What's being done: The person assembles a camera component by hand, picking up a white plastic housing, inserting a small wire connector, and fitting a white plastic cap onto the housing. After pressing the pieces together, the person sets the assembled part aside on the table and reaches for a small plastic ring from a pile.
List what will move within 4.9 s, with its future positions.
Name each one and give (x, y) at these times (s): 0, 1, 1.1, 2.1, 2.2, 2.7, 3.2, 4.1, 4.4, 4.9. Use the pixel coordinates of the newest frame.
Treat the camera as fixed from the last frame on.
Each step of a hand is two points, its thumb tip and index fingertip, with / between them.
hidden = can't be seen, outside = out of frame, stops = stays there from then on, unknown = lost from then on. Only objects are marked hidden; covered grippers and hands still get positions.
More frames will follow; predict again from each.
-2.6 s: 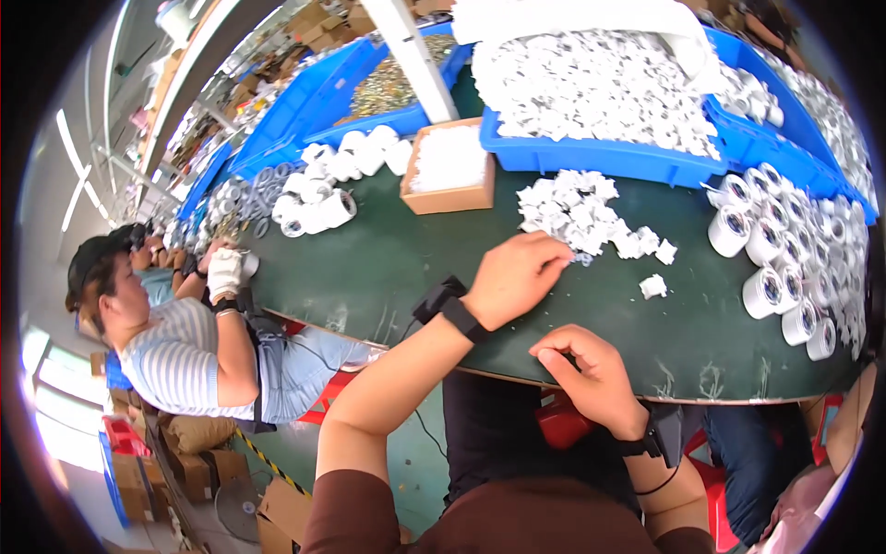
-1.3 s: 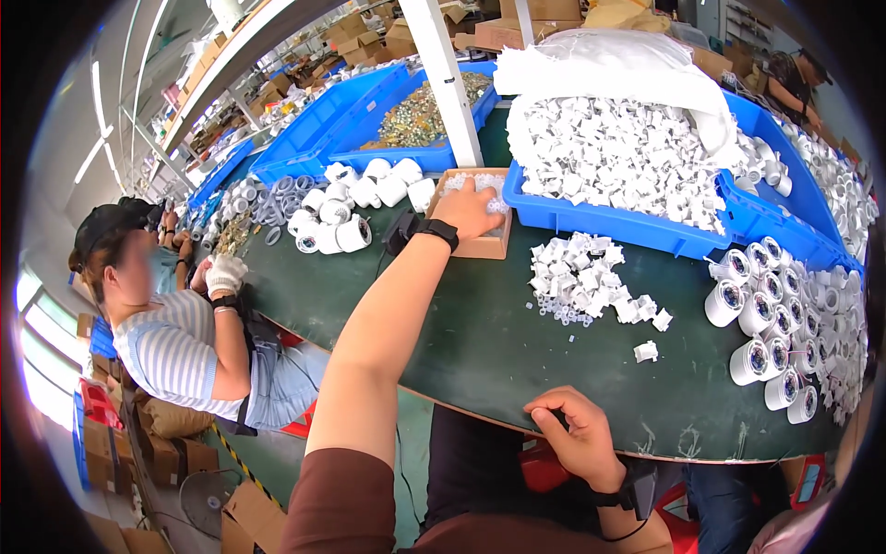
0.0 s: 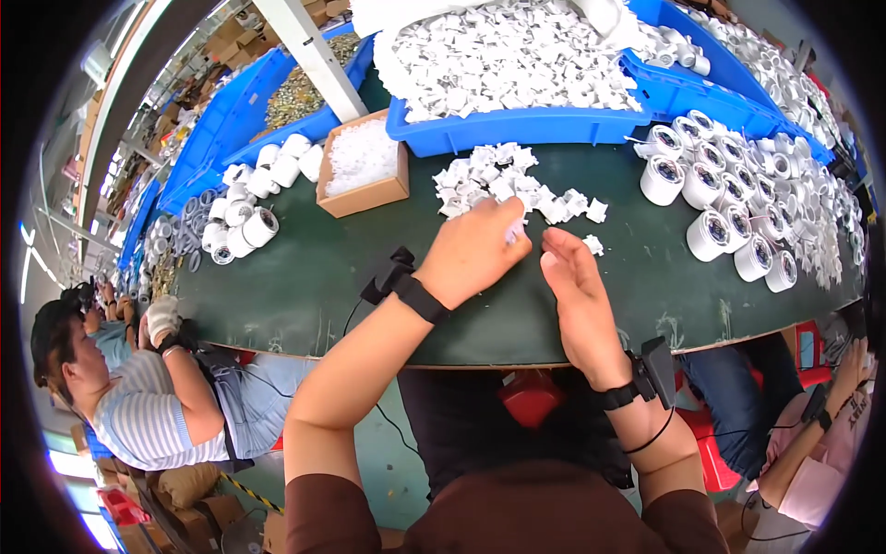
white camera housing with wire: (662, 180) (662, 180) (662, 180) (662, 180) (662, 180) (662, 180) (651, 188) (462, 335) (471, 345) (477, 355)
handful of clear plastic rings: (514, 230) (514, 254) (514, 254) (489, 252) (485, 255) (496, 253) stops
left hand: (515, 240)/(511, 220) (510, 239)/(503, 203) (498, 222)/(492, 193) (488, 285)/(489, 278) (506, 308)/(507, 296) (522, 338)/(528, 309) (520, 337)/(522, 320) (487, 344)/(469, 306) (478, 344)/(474, 319) (479, 343)/(479, 330)
right hand: (545, 259)/(539, 236) (493, 355)/(490, 336) (479, 354)/(472, 345) (522, 271)/(502, 244) (531, 279)/(506, 251) (614, 226)/(616, 201) (645, 198)/(664, 163) (502, 350)/(490, 303) (494, 328)/(490, 322) (497, 342)/(495, 335)

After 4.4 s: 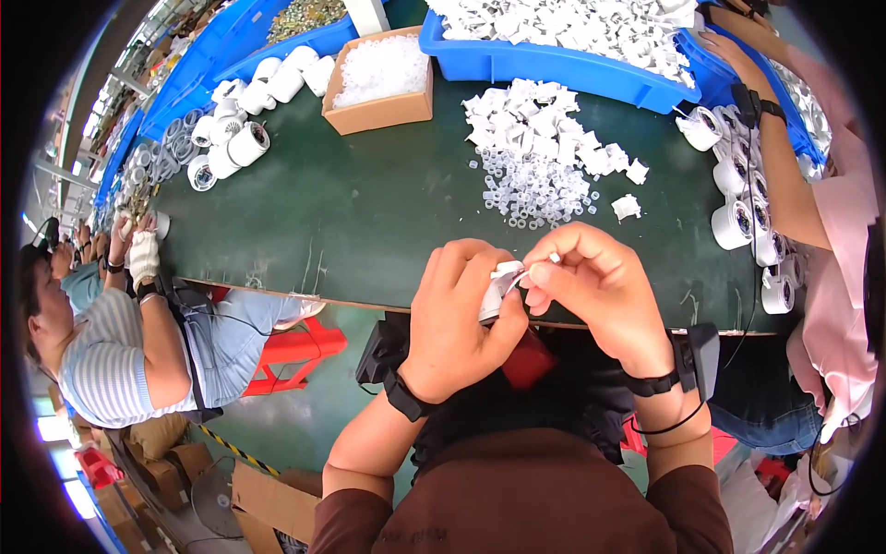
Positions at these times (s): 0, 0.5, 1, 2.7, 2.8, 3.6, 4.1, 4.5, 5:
white camera housing with wire: (498, 291) (507, 302) (491, 311) (493, 296) (489, 300) (499, 304) (502, 308) (495, 305) (341, 221)
white plastic cap: (626, 206) (626, 206) (623, 210) (499, 282) (495, 284) (516, 287) (511, 293) (509, 282) (360, 217)
left hand: (504, 291)/(505, 261) (509, 289)/(509, 275) (501, 291)/(500, 285) (506, 304)/(500, 265) (504, 303)/(499, 266) (508, 301)/(506, 278) (509, 299)/(509, 276) (505, 295)/(501, 282) (387, 248)/(346, 196)
right hand: (536, 273)/(531, 266) (529, 291)/(527, 282) (637, 216)/(620, 191) (508, 311)/(510, 271) (509, 313)/(508, 274) (561, 277)/(555, 268) (523, 286)/(521, 279) (525, 278)/(518, 272) (581, 233)/(583, 217)

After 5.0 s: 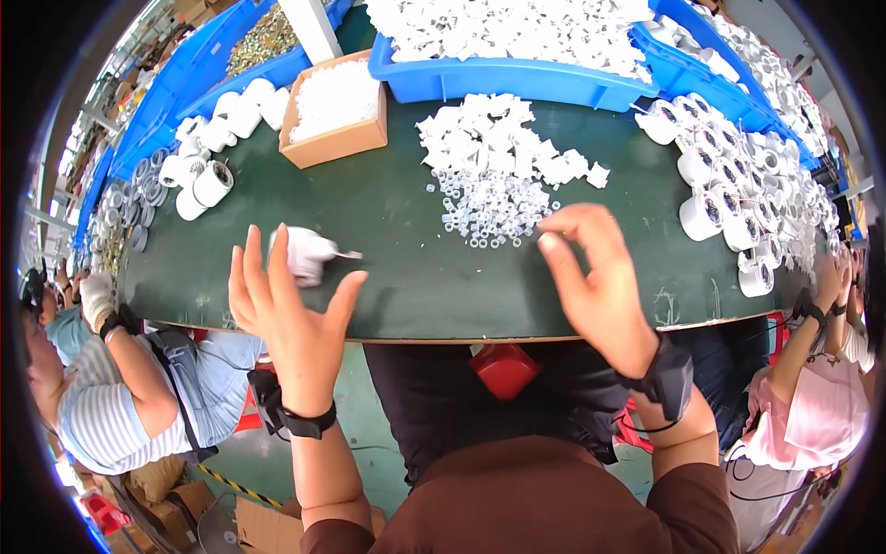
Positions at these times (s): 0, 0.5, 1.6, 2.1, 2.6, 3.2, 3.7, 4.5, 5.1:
white camera housing with wire: (307, 255) (226, 186) (226, 186) (226, 186) (226, 186) (213, 182) stops
handful of clear plastic rings: (494, 208) (490, 208) (469, 210) (463, 203) (455, 214) stops
pile of white plastic caps: (493, 140) (493, 140) (496, 136) (559, 156) (549, 170) (561, 172) stops
white plastic cap: (325, 249) (236, 163) stops
left hand: (354, 279)/(307, 233) (485, 296)/(470, 236) (497, 278)/(476, 216) (491, 277)/(477, 229) (302, 217)/(297, 191) (254, 180)/(260, 170) (379, 157)/(383, 153) (409, 226)/(402, 204) (510, 301)/(520, 277)
right hand: (545, 245)/(545, 229) (519, 245)/(525, 181) (456, 160)/(443, 131) (501, 159)/(497, 139) (539, 179)/(531, 159) (515, 228)/(507, 212) (472, 127)/(464, 121) (639, 238)/(631, 222) (683, 246)/(699, 223)

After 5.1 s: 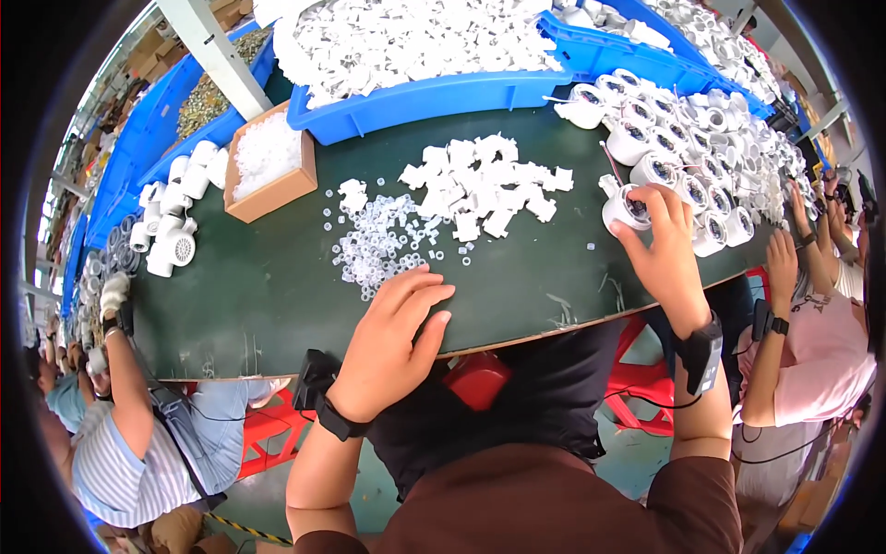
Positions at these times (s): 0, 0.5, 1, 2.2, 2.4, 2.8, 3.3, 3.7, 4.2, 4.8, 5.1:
white camera housing with wire: (627, 209) (564, 234) (498, 311) (403, 325) (416, 336) (412, 334) (415, 345) (402, 354) (397, 364) (408, 359) (397, 342)
white plastic cap: hidden hidden hidden hidden hidden hidden hidden hidden (480, 196) (456, 309) (427, 330)
left hand: (444, 317)/(448, 292) (434, 333)/(443, 318) (472, 360)/(454, 304) (430, 332)/(403, 286) (440, 343)/(416, 296) (427, 329)/(422, 308) (428, 336)/(426, 316) (425, 337)/(421, 326) (413, 336)/(419, 329) (411, 335)/(424, 324) (409, 334)/(406, 303)
right hand: (623, 226)/(636, 198) (563, 253)/(581, 214) (504, 337)/(521, 271) (442, 361)/(429, 304) (462, 338)/(441, 288) (454, 323)/(445, 310) (451, 324)/(447, 321) (478, 235)/(489, 223) (482, 217)/(477, 187) (463, 331)/(444, 295) (438, 352)/(418, 311)

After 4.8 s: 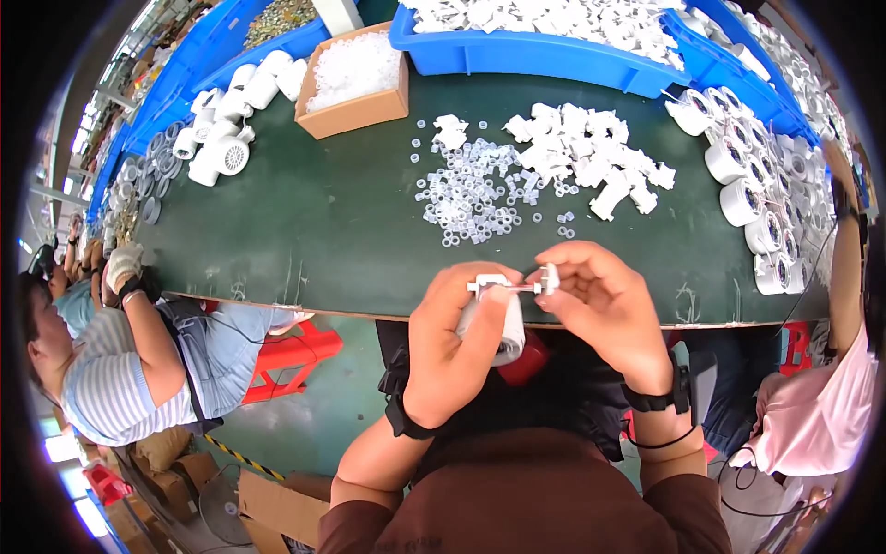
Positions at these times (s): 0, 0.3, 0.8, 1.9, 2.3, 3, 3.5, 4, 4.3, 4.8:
white camera housing with wire: (494, 321) (485, 302) (507, 299) (507, 313) (503, 322) (503, 325) (468, 339) (181, 214) stops
white camera housing with wire: (741, 202) (741, 202) (741, 202) (741, 202) (741, 202) (741, 202) (741, 202) (737, 202) (647, 254) (496, 303)
white plastic cap: (548, 278) (517, 294) (512, 296) (523, 291) (514, 298) (504, 304) (493, 316) hidden hidden hidden
small clear plastic ring: hidden hidden (560, 230) (564, 231) (528, 290) hidden hidden hidden hidden hidden
left hand: (497, 295)/(511, 286) (495, 294)/(500, 259) (506, 315)/(503, 269) (513, 310)/(519, 279) (504, 311)/(503, 285) (509, 310)/(504, 283) (475, 323)/(482, 307) (373, 274)/(359, 238) (493, 331)/(489, 279) (509, 318)/(503, 264)
right hand: (549, 303)/(539, 260) (522, 320)/(514, 271) (510, 323)/(519, 283) (578, 240)/(585, 228) (544, 303)/(537, 284) (523, 291)/(518, 279) (525, 300)/(512, 289) (724, 209)/(761, 196) (636, 290)/(677, 232) (536, 306)/(524, 272)

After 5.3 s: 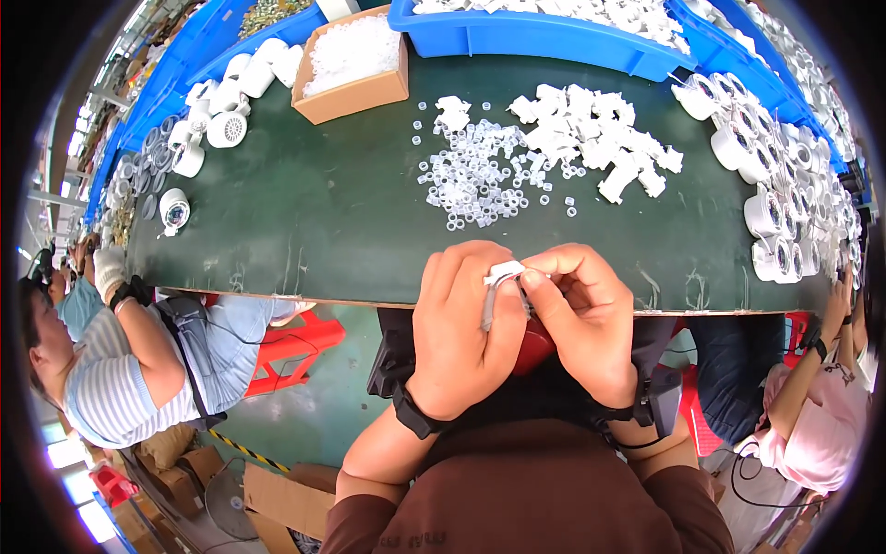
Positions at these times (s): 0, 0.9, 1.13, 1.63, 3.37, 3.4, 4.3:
white camera housing with wire: (497, 292) (466, 299) (473, 294) (482, 283) (492, 303) (492, 303) (497, 315)
white plastic cap: (615, 186) (607, 241) (518, 290) (509, 282) (520, 288) (518, 290) (518, 299)
left hand: (508, 286)/(509, 267) (480, 275)/(481, 262) (487, 281)/(487, 242) (500, 303)/(496, 249) (512, 299)/(514, 267) (512, 298)/(513, 267) (501, 308)/(505, 293)
right hand: (530, 282)/(525, 270) (606, 261)/(594, 222) (522, 317)/(507, 261) (513, 312)/(509, 257) (550, 289)/(540, 275) (545, 291)/(533, 275) (525, 290)/(512, 282)

